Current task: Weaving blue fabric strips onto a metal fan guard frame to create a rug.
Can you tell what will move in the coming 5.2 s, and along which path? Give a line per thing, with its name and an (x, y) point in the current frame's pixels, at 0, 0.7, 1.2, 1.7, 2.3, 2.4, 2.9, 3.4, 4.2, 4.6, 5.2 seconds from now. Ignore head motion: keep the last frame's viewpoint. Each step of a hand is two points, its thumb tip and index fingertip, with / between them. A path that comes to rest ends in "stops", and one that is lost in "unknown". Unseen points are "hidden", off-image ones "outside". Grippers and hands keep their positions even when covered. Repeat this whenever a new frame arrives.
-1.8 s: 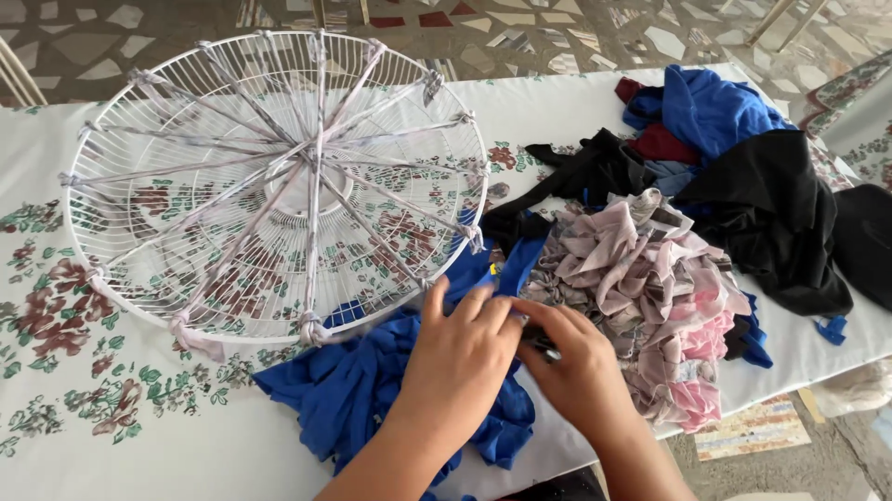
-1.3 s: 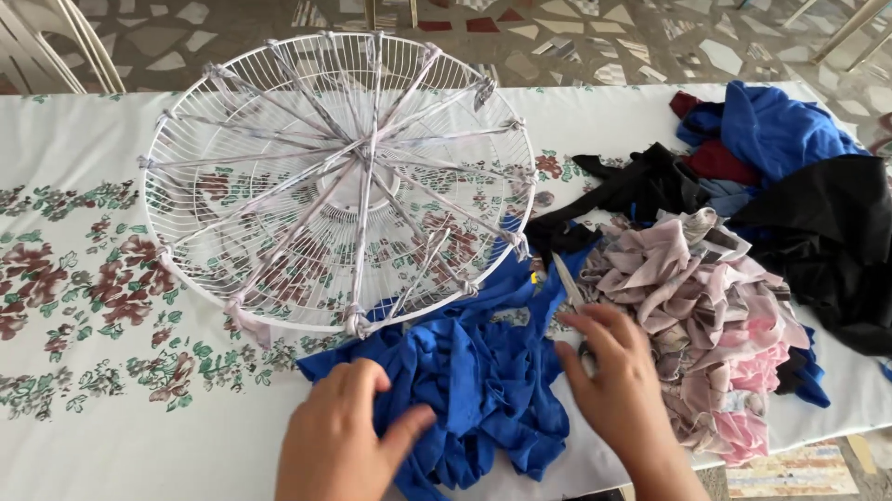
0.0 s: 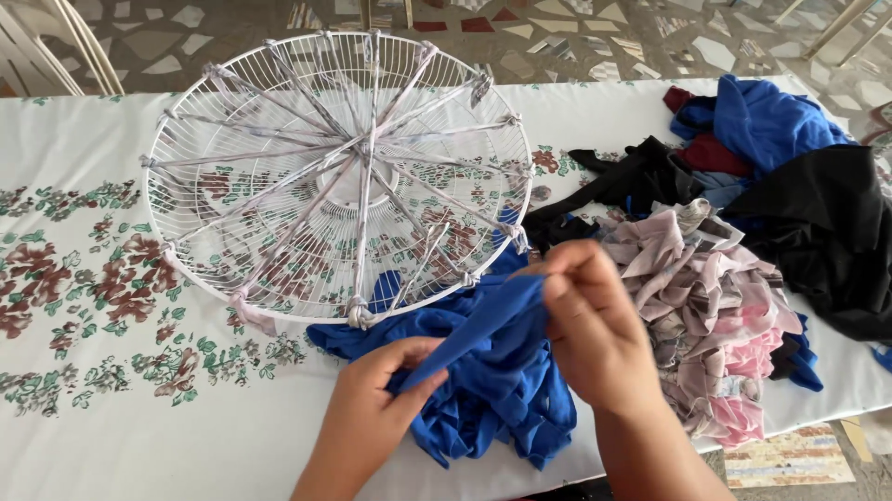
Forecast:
black-handled scissors: (581, 295) (581, 295) (581, 295) (581, 295) (581, 295) (581, 295) (581, 295) (581, 295) (581, 295) (604, 301) (529, 370)
blue fabric strip: (485, 324) (443, 343) (474, 356) (495, 339) (493, 342) (496, 344) (503, 350) (505, 358) (520, 340) (540, 334) (466, 339)
left hand: (440, 382)/(447, 353) (425, 352)/(424, 293) (442, 398)/(474, 325) (502, 378)/(499, 334) (481, 344)/(490, 340) (486, 346)/(494, 337) (501, 373)/(456, 281) (507, 380)/(509, 309) (514, 354)/(510, 340) (536, 340)/(532, 332) (457, 342)/(447, 321)
right hand: (554, 285)/(547, 279) (480, 385)/(430, 347) (498, 353)/(498, 348) (511, 346)/(523, 350) (491, 362)/(505, 342) (495, 359)/(502, 348) (520, 368)/(521, 361) (509, 368)/(513, 357) (600, 352)/(592, 338) (602, 358)/(617, 347) (524, 464)/(541, 391)

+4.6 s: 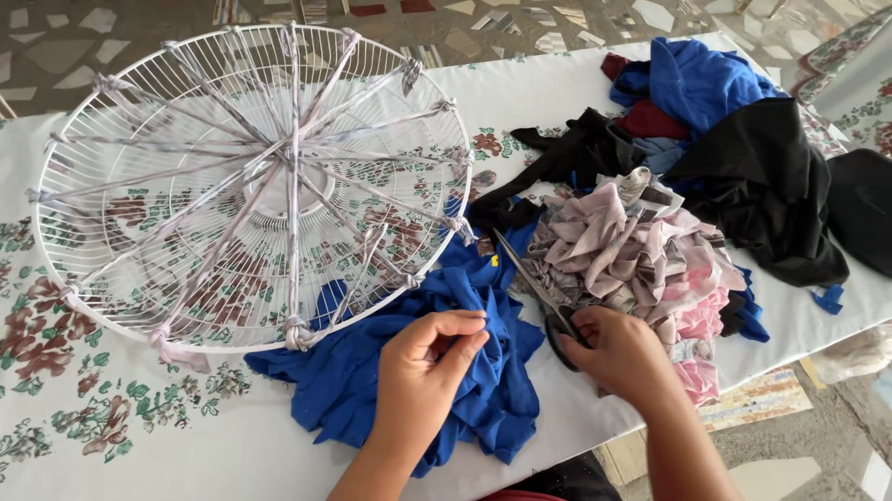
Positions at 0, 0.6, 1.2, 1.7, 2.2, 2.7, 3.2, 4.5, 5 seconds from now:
black-handled scissors: (542, 296) (446, 394) (456, 385) (460, 382) (529, 297) (464, 285) stops
blue fabric strip: (488, 334) (406, 351) (417, 362) (417, 362) (418, 358) (434, 355) (441, 353) (363, 333) (367, 344)
left hand: (485, 340)/(479, 333) (396, 355)/(384, 335) (405, 364)/(393, 350) (406, 362)/(397, 348) (374, 349)/(376, 333) (419, 365)/(415, 354) (451, 390)/(435, 323) (328, 337)/(320, 318) (374, 382)/(373, 371)
right hand: (562, 344)/(576, 331) (480, 472)/(497, 391) (470, 444)/(490, 386) (463, 440)/(487, 389) (547, 336)/(566, 311) (489, 348)/(473, 325) (459, 359)/(459, 354) (429, 331)/(424, 309) (396, 351)/(361, 279)

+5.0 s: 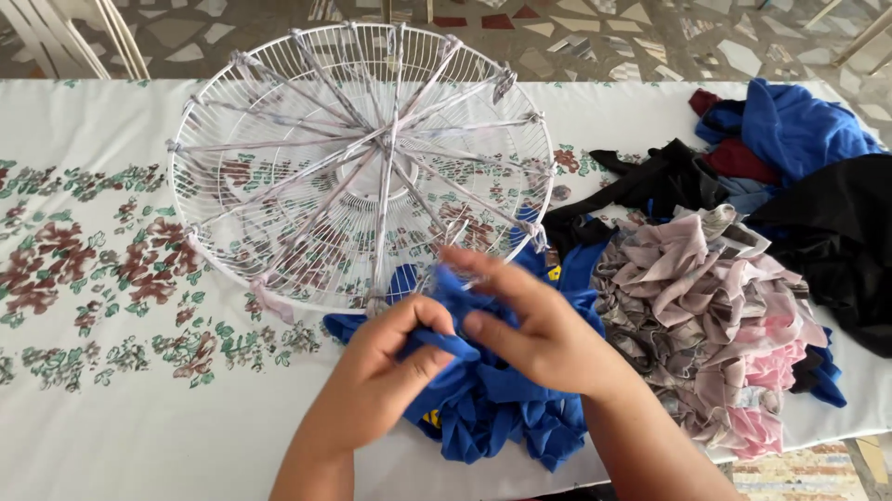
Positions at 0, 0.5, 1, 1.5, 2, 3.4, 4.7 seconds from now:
blue fabric strip: (449, 317) (432, 298) (424, 244) (359, 295) (428, 287) (367, 282) (376, 269)
white wire fan guard with fabric spokes: (365, 167) (368, 175) (373, 185) stops
left hand: (450, 354)/(450, 344) (391, 311)/(387, 302) (266, 274)/(255, 254) (232, 262)/(220, 234) (392, 307)/(383, 296) (381, 289)/(373, 298) (318, 184)/(326, 186)
right hand: (474, 328)/(452, 258) (470, 271)/(476, 271) (581, 171)/(584, 129) (462, 268)/(443, 255) (460, 253)/(450, 250) (381, 207)/(371, 226) (456, 225)/(434, 219)

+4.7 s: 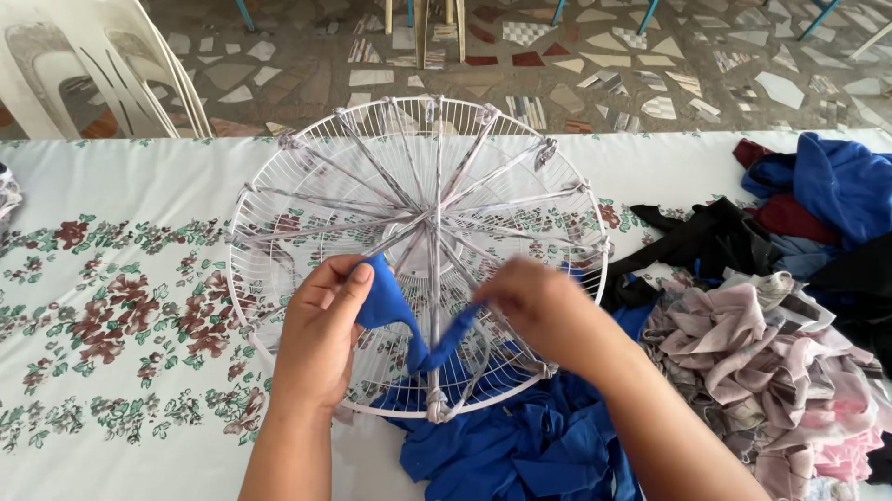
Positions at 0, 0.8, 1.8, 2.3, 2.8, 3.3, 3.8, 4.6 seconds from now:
blue fabric strip: (422, 355) (381, 216) (441, 315) (424, 293) (445, 308) (451, 292) (440, 280) (435, 269)
left hand: (366, 270)/(372, 268) (178, 230)/(161, 233) (325, 241)/(323, 235) (289, 260)/(284, 259) (342, 268)/(348, 260) (432, 214)/(437, 211) (412, 243)/(411, 240) (399, 231)/(394, 231)
right hand: (505, 305)/(481, 299) (572, 239)/(546, 217) (453, 341)/(456, 324) (565, 269)/(550, 283) (528, 330)/(503, 322) (450, 266)/(455, 271) (428, 238)/(427, 244) (442, 217)/(449, 209)

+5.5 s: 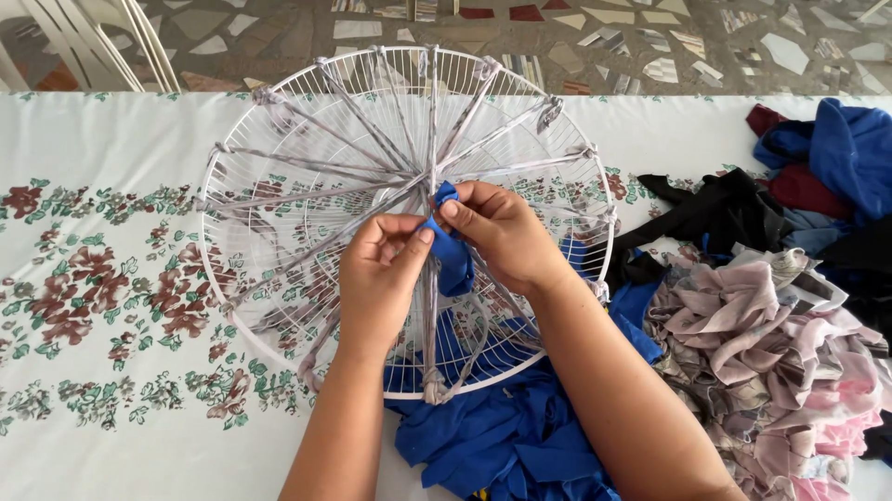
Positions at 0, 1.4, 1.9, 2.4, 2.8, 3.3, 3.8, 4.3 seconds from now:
blue fabric strip: (450, 253) (442, 261) (494, 265) (480, 265) (474, 265) (473, 266) (468, 267) (474, 256)
left hand: (428, 238)/(421, 233) (412, 237)/(411, 237) (488, 245)/(490, 245) (475, 243)/(475, 239) (457, 240)/(456, 241) (458, 242)/(464, 242) (451, 243)/(456, 250) (436, 242)/(443, 250)
right hand: (445, 203)/(441, 203) (433, 235)/(433, 222) (511, 248)/(503, 240) (463, 231)/(459, 222) (479, 238)/(477, 213) (487, 236)/(476, 212) (474, 256)/(476, 247) (542, 230)/(531, 224)

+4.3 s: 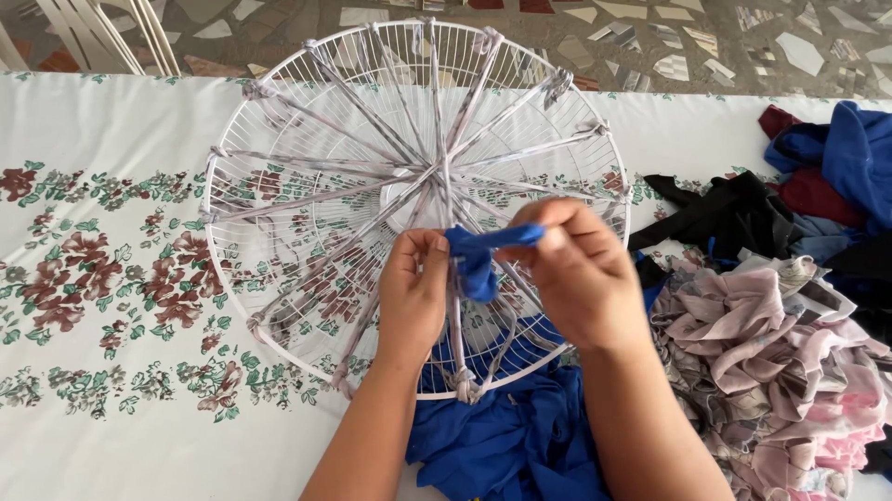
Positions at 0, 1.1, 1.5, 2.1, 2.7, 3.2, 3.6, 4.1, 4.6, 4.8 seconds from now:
blue fabric strip: (479, 256) (532, 207) (476, 207) (502, 219) (523, 207) (540, 200) (532, 202) (540, 203) (526, 227) (528, 227)
left hand: (441, 241)/(448, 249) (419, 236)/(420, 244) (443, 242)/(443, 247) (416, 246)/(424, 254) (463, 267)/(462, 251) (451, 269)/(462, 252) (450, 260)/(471, 264) (458, 274)/(479, 292) (445, 265)/(441, 239) (445, 266)/(460, 229)
right hand: (550, 232)/(539, 226) (626, 191)/(616, 205) (479, 242)/(471, 193) (511, 217)/(516, 232) (488, 230)/(471, 216) (548, 191)/(531, 211) (492, 239)/(472, 216) (535, 198)/(517, 213) (465, 259)/(473, 242) (474, 250)/(469, 249)

